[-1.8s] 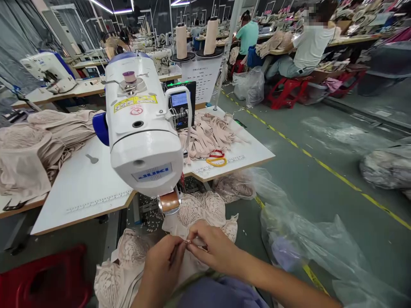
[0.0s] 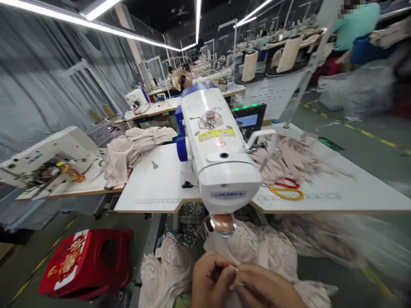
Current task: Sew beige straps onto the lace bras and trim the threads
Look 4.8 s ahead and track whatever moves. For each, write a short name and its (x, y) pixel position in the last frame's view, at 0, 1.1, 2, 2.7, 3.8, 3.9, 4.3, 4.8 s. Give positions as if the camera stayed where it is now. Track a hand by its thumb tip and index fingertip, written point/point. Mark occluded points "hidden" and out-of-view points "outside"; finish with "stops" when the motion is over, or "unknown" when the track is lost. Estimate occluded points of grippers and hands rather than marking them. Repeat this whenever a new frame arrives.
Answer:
beige lace bra: (247, 257) (256, 276) (256, 266) (248, 254) (257, 245) (257, 246) (259, 245) (260, 244)
left hand: (232, 268)/(234, 272) (234, 261)/(241, 262) (223, 237)/(224, 230) (211, 232)/(221, 222) (215, 230)/(222, 216) (214, 230)/(222, 219) (215, 230)/(224, 214) (214, 232)/(221, 217)
right hand: (236, 284)/(231, 290) (251, 262)/(240, 262) (235, 233)/(233, 234) (235, 223)/(226, 217) (232, 209)/(223, 200) (231, 208)/(223, 199) (233, 208)/(222, 199) (236, 209)/(225, 198)

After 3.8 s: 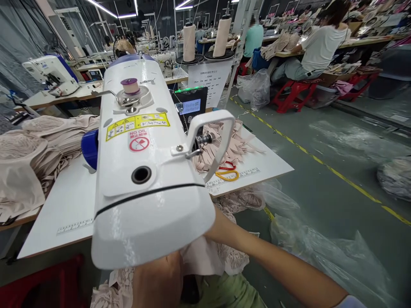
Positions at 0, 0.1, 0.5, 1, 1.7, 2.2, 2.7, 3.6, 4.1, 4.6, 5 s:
beige lace bra: (212, 257) (212, 257) (214, 254) (215, 252) (210, 292) outside (197, 296) (215, 292) (200, 305) (196, 297) (195, 297)
red and yellow handled scissors: (225, 171) (225, 171) (225, 171) (225, 171) (225, 171) (225, 171) (225, 171) (226, 177) (225, 293) (209, 290) (208, 294)
left hand: (168, 250)/(175, 229) (168, 250)/(176, 231) (169, 250)/(177, 227) (169, 251)/(175, 229) (182, 279)/(187, 285) (131, 305)/(133, 305) (162, 286)/(169, 292) (179, 276)/(182, 297) (168, 275)/(177, 279) (172, 282)/(177, 297) (170, 278)/(174, 294)
right hand: (184, 219)/(174, 211) (183, 218)/(173, 210) (186, 217)/(173, 209) (188, 218)/(176, 207) (194, 272)/(200, 281) (143, 276)/(146, 272) (174, 287)/(168, 272) (226, 179)/(222, 177) outside/(220, 287) (215, 304)/(203, 285) outside/(203, 288)

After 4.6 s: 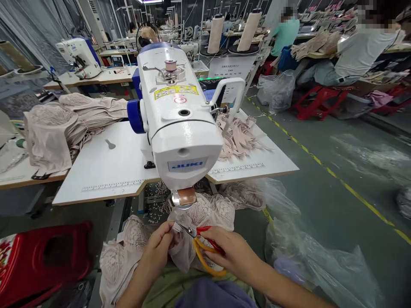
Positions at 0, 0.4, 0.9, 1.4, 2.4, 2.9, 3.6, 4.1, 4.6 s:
beige lace bra: (194, 240) (193, 240) (193, 237) (203, 236) (213, 214) (212, 215) (210, 208) stops
red and yellow handled scissors: (203, 244) (202, 246) (203, 243) (224, 169) (231, 161) stops
left hand: (177, 227)/(179, 239) (175, 224)/(176, 238) (173, 223)/(174, 237) (167, 217)/(172, 215) (187, 208)/(188, 198) (181, 205)/(181, 193) (180, 202)/(179, 195) (181, 204)/(181, 196) (184, 204)/(184, 197)
right hand: (207, 252)/(199, 237) (207, 261)/(199, 239) (206, 252)/(198, 237) (228, 175)/(227, 169) (193, 178)/(193, 179) unknown

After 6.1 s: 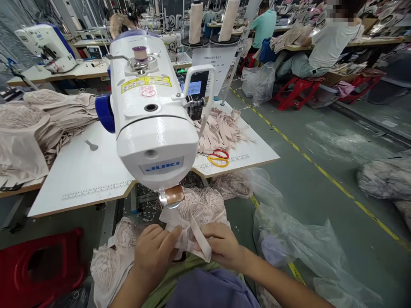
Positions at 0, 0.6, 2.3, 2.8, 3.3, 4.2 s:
beige lace bra: (193, 227) (195, 235) hidden (195, 249) (191, 265) (196, 243)
beige strap: hidden hidden hidden (193, 185) (199, 205) (189, 221)
left hand: (178, 240)/(181, 231) (176, 252)/(181, 260) unknown
right hand: (200, 250)/(193, 250) (202, 266)/(196, 263) (204, 122)/(205, 123) (199, 176)/(196, 184) (188, 218)/(182, 219) (186, 223)/(181, 228)

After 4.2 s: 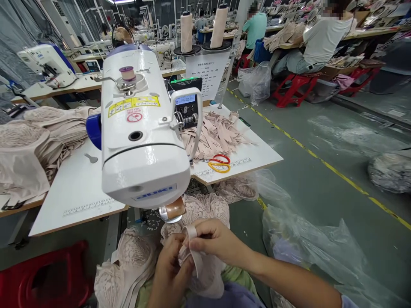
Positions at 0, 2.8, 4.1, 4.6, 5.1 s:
beige lace bra: (200, 265) (190, 230) (198, 223) stops
beige strap: (193, 240) (166, 210) hidden hidden hidden
left hand: (192, 254)/(192, 255) (168, 221)/(169, 218) (183, 224)/(180, 207) (184, 221)/(180, 204) (182, 223)/(178, 207)
right hand: (188, 243)/(184, 248) (169, 184)/(168, 181) (176, 184)/(177, 185) unknown

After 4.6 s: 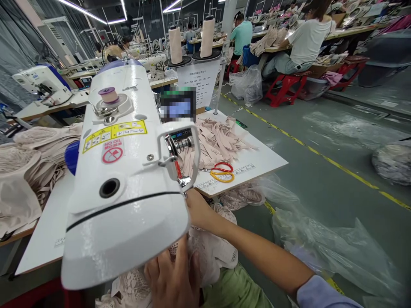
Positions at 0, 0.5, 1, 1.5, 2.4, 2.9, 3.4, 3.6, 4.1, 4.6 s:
beige lace bra: (205, 252) (206, 248) (198, 256) (199, 257) (216, 289) (203, 293) (189, 303) outside (196, 287) (190, 286)
beige strap: hidden hidden hidden (181, 235) (194, 240) (141, 298) outside outside outside outside
left hand: (188, 250)/(182, 229) (186, 253)/(181, 233) (166, 242)/(160, 233) (174, 239)/(161, 234) (167, 285)/(165, 269) (119, 283)/(130, 284) outside outside outside (193, 307)/outside

